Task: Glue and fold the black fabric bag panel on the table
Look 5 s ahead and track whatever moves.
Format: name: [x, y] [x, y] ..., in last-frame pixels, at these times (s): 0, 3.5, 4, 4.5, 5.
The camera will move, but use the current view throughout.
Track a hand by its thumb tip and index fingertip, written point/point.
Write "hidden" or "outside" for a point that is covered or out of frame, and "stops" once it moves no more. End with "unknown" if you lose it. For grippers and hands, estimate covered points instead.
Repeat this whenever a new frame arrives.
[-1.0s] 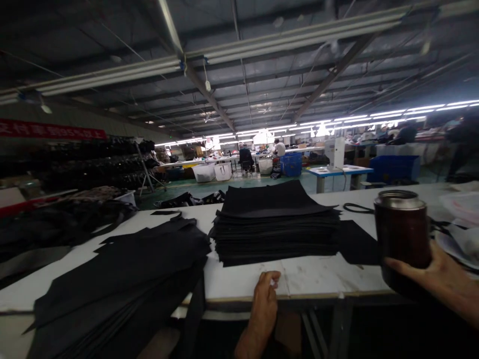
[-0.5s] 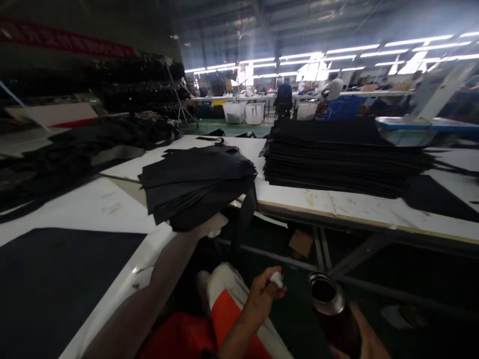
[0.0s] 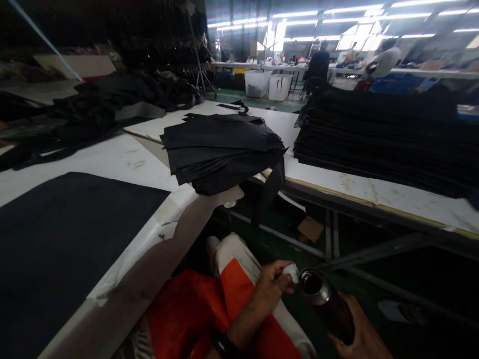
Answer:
crumpled white tissue: [291, 272] hidden hidden [114, 340] outside
left hand: [296, 275]/[296, 267] [261, 258]/[263, 260] unknown

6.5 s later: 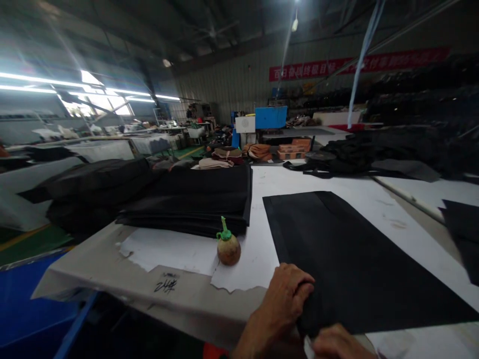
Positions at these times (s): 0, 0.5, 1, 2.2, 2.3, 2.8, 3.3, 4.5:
crumpled white tissue: hidden [296, 307] [272, 302] [274, 318] [278, 311] [277, 330] [288, 329] [301, 334]
left hand: [311, 288]/[315, 285] [301, 306]/[305, 298] [256, 298]/[274, 301] [266, 344]/[290, 309] outside/[292, 313] [240, 327]/[285, 310] outside/[298, 316] [241, 336]/[277, 303]

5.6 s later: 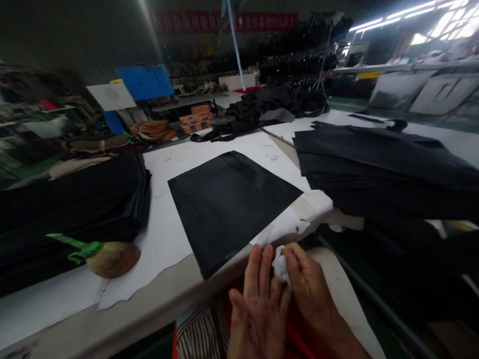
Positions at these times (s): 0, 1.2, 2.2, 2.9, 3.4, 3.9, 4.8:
crumpled white tissue: [281, 265] [315, 276] [324, 275] [331, 274] [332, 278] [337, 277] [323, 276]
left hand: [230, 283]/[257, 251] [261, 266]/[284, 250] [288, 276]/[304, 255] [308, 288]/[306, 253] [327, 293]/[307, 253] [312, 266]/[302, 246] [330, 305]/[305, 256]
right hand: [285, 247]/[282, 265] [316, 277]/[308, 257] [318, 267]/[319, 283] [323, 266]/[320, 281] [327, 272]/[318, 271] [330, 268]/[315, 259] [322, 285]/[308, 259]

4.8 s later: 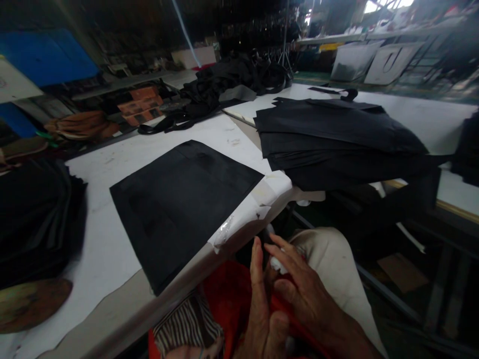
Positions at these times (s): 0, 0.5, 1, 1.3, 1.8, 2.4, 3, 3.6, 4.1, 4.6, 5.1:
crumpled white tissue: [277, 263] [277, 257] [283, 260] [286, 261] [293, 258] [296, 267] [295, 263] [305, 254] [301, 266] [311, 254] [306, 278]
right hand: [275, 273]/[264, 248] [283, 252]/[270, 250] [282, 259]/[272, 248] [280, 256]/[279, 268] [288, 245]/[285, 257] [282, 260]/[285, 274] [283, 261]/[281, 272] [301, 244]/[295, 248] [295, 256]/[289, 262] [309, 247]/[302, 247] [288, 269]/[281, 269]

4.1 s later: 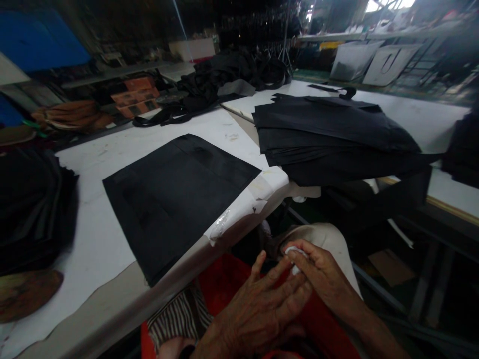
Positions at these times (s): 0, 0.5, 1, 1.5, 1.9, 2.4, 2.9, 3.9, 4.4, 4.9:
crumpled white tissue: [295, 258] [305, 247] [300, 269] [292, 293] [294, 272] [294, 282] [283, 270] [286, 271] [292, 268] [279, 266]
left hand: [306, 342]/[318, 286] [242, 265]/[257, 234] [231, 249]/[265, 231] [228, 248]/[253, 228] [230, 251]/[256, 229] [224, 249]/[252, 228] [242, 255]/[281, 242] [229, 262]/[261, 234] [243, 254]/[260, 234] [261, 254]/[258, 233]
right hand: [290, 249]/[284, 255] [304, 240]/[296, 241] [282, 261]/[275, 261] [274, 287]/[268, 293] [279, 264]/[281, 272] [278, 281]/[279, 285] [273, 263]/[269, 272] [273, 268]/[267, 265] [277, 261]/[271, 267] [277, 263]/[269, 250]

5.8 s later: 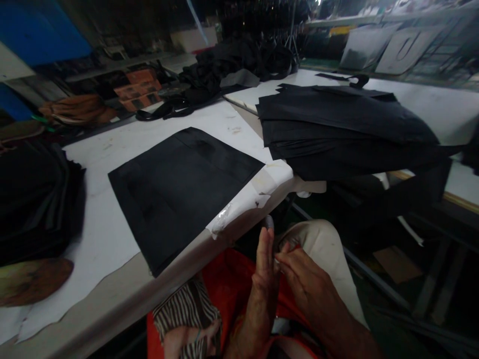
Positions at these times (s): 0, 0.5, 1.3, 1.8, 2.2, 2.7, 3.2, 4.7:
crumpled white tissue: [278, 263] [297, 274] [293, 276] [296, 268] [305, 265] [303, 277] [299, 273] [301, 256]
left hand: [247, 273]/[264, 231] [236, 261]/[261, 231] [239, 260]/[263, 228] [244, 264]/[264, 232] [241, 264]/[266, 231] [237, 261]/[261, 229] [248, 270]/[266, 231] unknown
right hand: [288, 268]/[270, 264] [286, 268]/[274, 265] [281, 269]/[276, 270] [284, 262]/[278, 266] [290, 257]/[286, 257] [284, 269]/[282, 277] [283, 268]/[280, 273] [291, 253]/[288, 260]

